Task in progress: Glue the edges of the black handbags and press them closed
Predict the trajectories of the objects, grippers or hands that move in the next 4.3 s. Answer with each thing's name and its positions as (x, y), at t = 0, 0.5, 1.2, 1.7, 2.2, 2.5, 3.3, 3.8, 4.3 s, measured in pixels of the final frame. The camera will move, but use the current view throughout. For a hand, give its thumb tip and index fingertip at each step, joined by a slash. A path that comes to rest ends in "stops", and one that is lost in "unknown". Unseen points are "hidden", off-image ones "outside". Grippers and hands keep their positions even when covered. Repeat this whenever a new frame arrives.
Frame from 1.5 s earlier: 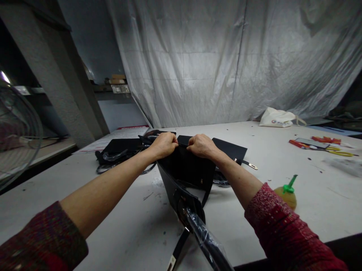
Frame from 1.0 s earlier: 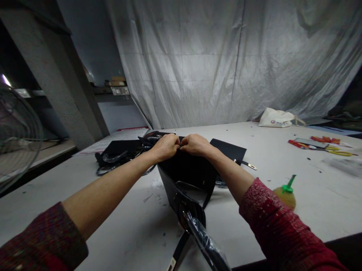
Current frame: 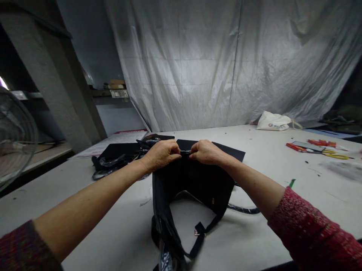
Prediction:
black handbag with plastic-wrapped handles: (188, 187) (189, 187) (189, 187) (191, 191) (195, 193) stops
left hand: (181, 156)/(178, 156) (179, 155)/(177, 155) (179, 153)/(178, 154) (175, 165)/(177, 154) (176, 159)/(175, 158) (175, 158)/(175, 158) (177, 161)/(174, 156) (179, 158)/(178, 159) (180, 158)/(179, 158)

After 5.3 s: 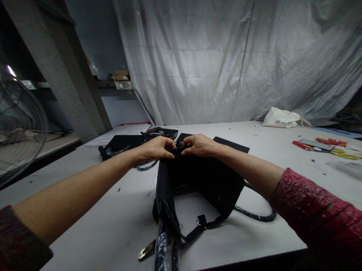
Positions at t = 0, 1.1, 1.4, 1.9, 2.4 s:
left hand: (175, 157)/(176, 153) (179, 151)/(180, 152) (184, 152)/(181, 151) (184, 151)/(183, 152) (183, 155)/(181, 153)
right hand: (183, 153)/(183, 149) (190, 150)/(190, 150) (188, 148)/(190, 150) (193, 144)/(189, 146) (185, 150)/(181, 148)

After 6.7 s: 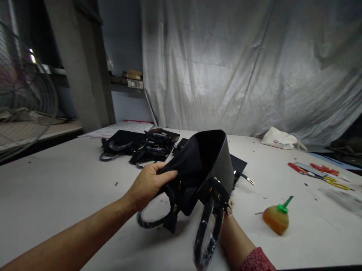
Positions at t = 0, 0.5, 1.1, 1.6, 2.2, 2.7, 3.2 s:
black handbag with plastic-wrapped handles: (201, 170) (189, 176) (171, 190) (173, 193) (173, 198) (175, 195) (182, 194)
left hand: (180, 172)/(179, 174) (163, 159)/(163, 161) (153, 164)/(154, 163) (159, 171)/(159, 170) (160, 182)/(160, 183) (158, 188)/(160, 181) (146, 234)/(151, 233)

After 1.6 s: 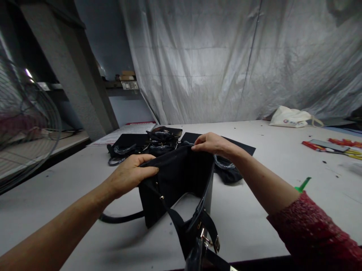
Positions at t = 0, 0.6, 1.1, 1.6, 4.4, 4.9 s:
black handbag with plastic-wrapped handles: (181, 188) (182, 193) (183, 190) (190, 188) (227, 126) (227, 126)
left hand: (159, 170)/(160, 169) (161, 180)/(162, 181) (159, 187)/(162, 180) (151, 234)/(159, 231) unknown
right hand: (192, 148)/(194, 150) (186, 154)/(183, 155) (188, 142)/(185, 137) outside/(207, 227) (201, 132)/(200, 130) (150, 201)/(149, 198)

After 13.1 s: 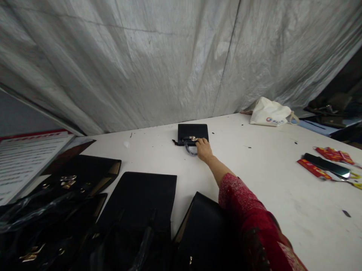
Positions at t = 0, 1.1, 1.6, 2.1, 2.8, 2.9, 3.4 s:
black handbag with plastic-wrapped handles: (193, 135) (188, 126) stops
right hand: (197, 150)/(196, 145) (182, 146)/(187, 144) (189, 160)/(189, 155) (134, 176)/(158, 179) unknown

